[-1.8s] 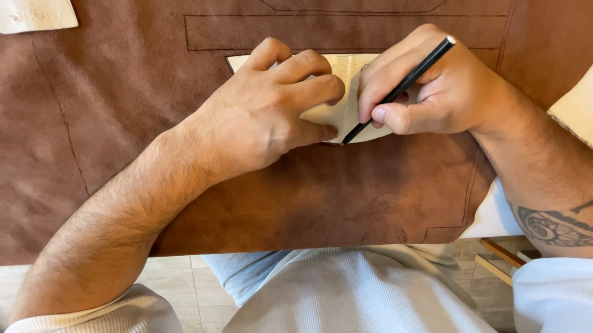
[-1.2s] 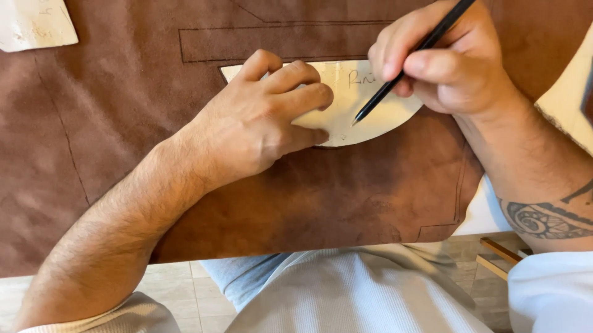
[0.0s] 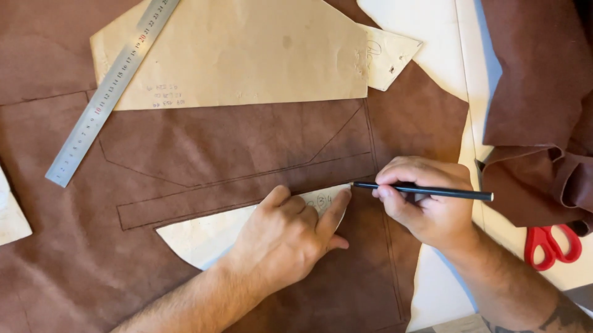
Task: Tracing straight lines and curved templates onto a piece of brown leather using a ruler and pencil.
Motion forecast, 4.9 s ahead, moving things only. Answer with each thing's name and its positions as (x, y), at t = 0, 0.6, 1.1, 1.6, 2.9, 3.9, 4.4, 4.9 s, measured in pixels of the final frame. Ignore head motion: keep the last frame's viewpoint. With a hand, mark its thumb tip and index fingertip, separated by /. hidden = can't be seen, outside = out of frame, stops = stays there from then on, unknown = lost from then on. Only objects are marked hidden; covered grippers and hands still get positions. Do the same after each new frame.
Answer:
black pen: (423, 191) (429, 200) (425, 200) (424, 203) (430, 213) (426, 225) (424, 229) (410, 241)
left hand: (346, 241)/(342, 191) (344, 216)/(345, 184) (330, 207)/(344, 185) stops
right hand: (379, 184)/(380, 186) (387, 186)/(386, 188) (385, 186)/(384, 190) (383, 190)/(382, 193) (380, 196)/(382, 199) (374, 211)/(376, 211) (372, 213)/(376, 215) (363, 225)/(367, 227)

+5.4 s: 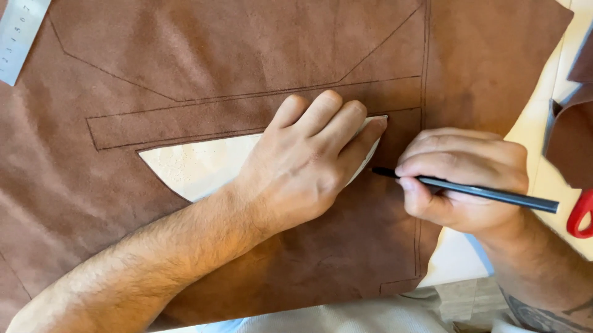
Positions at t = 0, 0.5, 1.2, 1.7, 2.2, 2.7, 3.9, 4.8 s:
black pen: (464, 189) (474, 193) (440, 202) (460, 156) (398, 164) (282, 171) (285, 168) (318, 155)
left hand: (369, 139)/(375, 121) (372, 140)/(376, 119) (368, 141)/(373, 119) (314, 155)/(313, 169) (284, 198)/(267, 190) (257, 212)/(244, 214) stops
right hand: (397, 170)/(401, 175) (400, 176)/(405, 181) (377, 186)/(384, 191) (423, 164)/(419, 153) (356, 194)/(352, 190) (274, 203)/(264, 208) (284, 199)/(279, 208) (304, 189)/(298, 193)

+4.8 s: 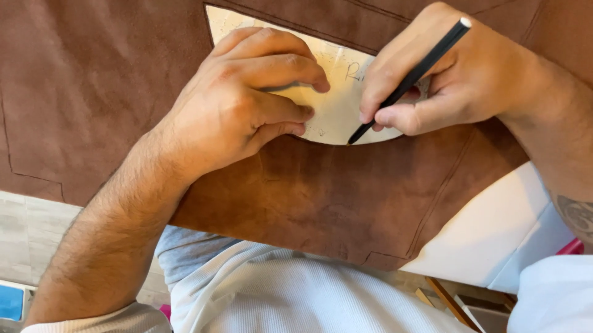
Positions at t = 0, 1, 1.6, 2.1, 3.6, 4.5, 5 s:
black pen: (409, 82) (404, 81) (410, 76) (414, 70) (509, 192) outside (529, 244)
half-moon paper template: (335, 88) (335, 88) (335, 88) (335, 88) outside outside outside
left hand: (316, 121)/(302, 118) (320, 114)/(303, 117) (321, 111)/(300, 119) (320, 116)/(301, 118) outside outside outside
right hand: (374, 114)/(364, 118) (377, 115)/(362, 121) (392, 116)/(392, 121) (394, 112)/(393, 121) (483, 162)/(487, 167) outside (519, 250)/(523, 244)

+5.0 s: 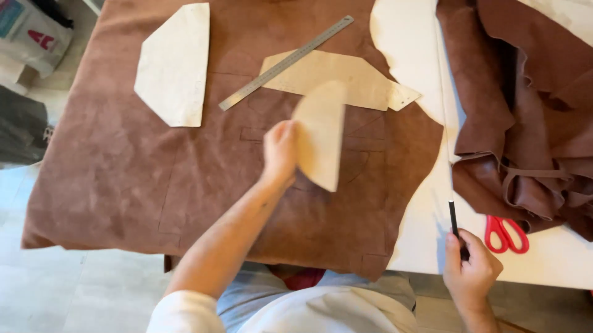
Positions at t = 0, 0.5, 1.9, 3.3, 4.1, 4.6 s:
black pen: (457, 229) (461, 230) (456, 223) (443, 224) outside (566, 216)
half-moon paper template: (321, 134) (435, 132) (435, 132) (435, 132) (435, 132) (445, 121)
wide angular paper template: (176, 67) (176, 67) (139, 158) (150, 95) (514, 141) (561, 119)
left hand: (294, 126)/(300, 133) (287, 95)/(270, 76) (145, 226)/(136, 206) (134, 184)/(125, 166) (401, 231)/(401, 208) (439, 154)/(451, 153)
right hand: (452, 234)/(457, 233) (457, 237)/(461, 233) (454, 231)/(454, 225) (447, 236)/(451, 227) (559, 199)/(569, 203) (555, 213)/(575, 206)

